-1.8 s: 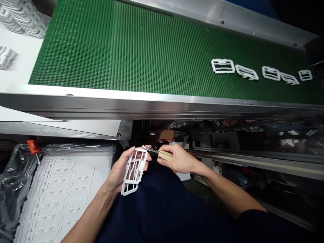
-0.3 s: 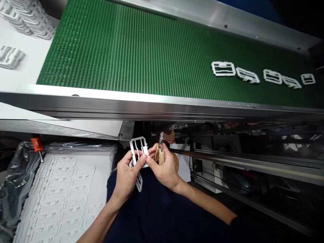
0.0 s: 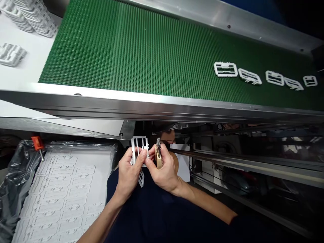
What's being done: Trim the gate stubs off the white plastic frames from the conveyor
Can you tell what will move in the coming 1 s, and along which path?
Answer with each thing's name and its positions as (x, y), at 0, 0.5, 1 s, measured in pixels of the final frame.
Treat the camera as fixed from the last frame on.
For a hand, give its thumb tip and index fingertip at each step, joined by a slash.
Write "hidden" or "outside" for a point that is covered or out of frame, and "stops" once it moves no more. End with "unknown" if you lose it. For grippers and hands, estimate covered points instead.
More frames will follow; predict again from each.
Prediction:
cutting pliers with tan handles: (158, 154) (159, 150) (134, 145)
white plastic frame: (140, 150) (139, 151) (106, 149)
white plastic frame: (141, 178) (140, 179) (111, 175)
left hand: (146, 151)/(145, 152) (142, 153)/(143, 155) (104, 152)/(107, 154)
right hand: (147, 159)/(150, 154) (146, 158)/(150, 153) (127, 149)/(132, 145)

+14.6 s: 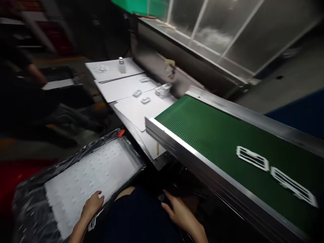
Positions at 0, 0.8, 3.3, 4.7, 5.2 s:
white plastic frame: (92, 223) hidden (170, 196) hidden hidden
left hand: (103, 194)/(102, 193) (98, 180)/(93, 177) (188, 195)/(185, 188) unknown
right hand: (165, 203)/(164, 189) (162, 195)/(164, 186) outside unknown

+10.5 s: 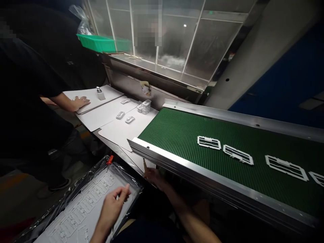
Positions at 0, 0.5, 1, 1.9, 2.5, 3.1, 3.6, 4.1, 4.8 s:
cutting pliers with tan handles: (146, 167) (174, 215) (203, 236) (219, 235) (222, 237) outside outside outside outside
white plastic frame: (209, 142) (209, 142) (221, 143) (190, 230) (193, 227) outside outside outside outside
left hand: (130, 185)/(130, 195) (195, 137)/(193, 134) (223, 144)/(215, 141) (194, 217)/(189, 211) (187, 211)/(183, 212) (190, 227)/(184, 233) (193, 228)/(185, 235) (194, 230)/(187, 236) (191, 237)/(193, 231)
right hand: (145, 178)/(143, 176) (178, 227)/(170, 219) (197, 235)/(195, 235) outside/(212, 240) (207, 239)/(212, 239) outside/(188, 242) outside outside outside

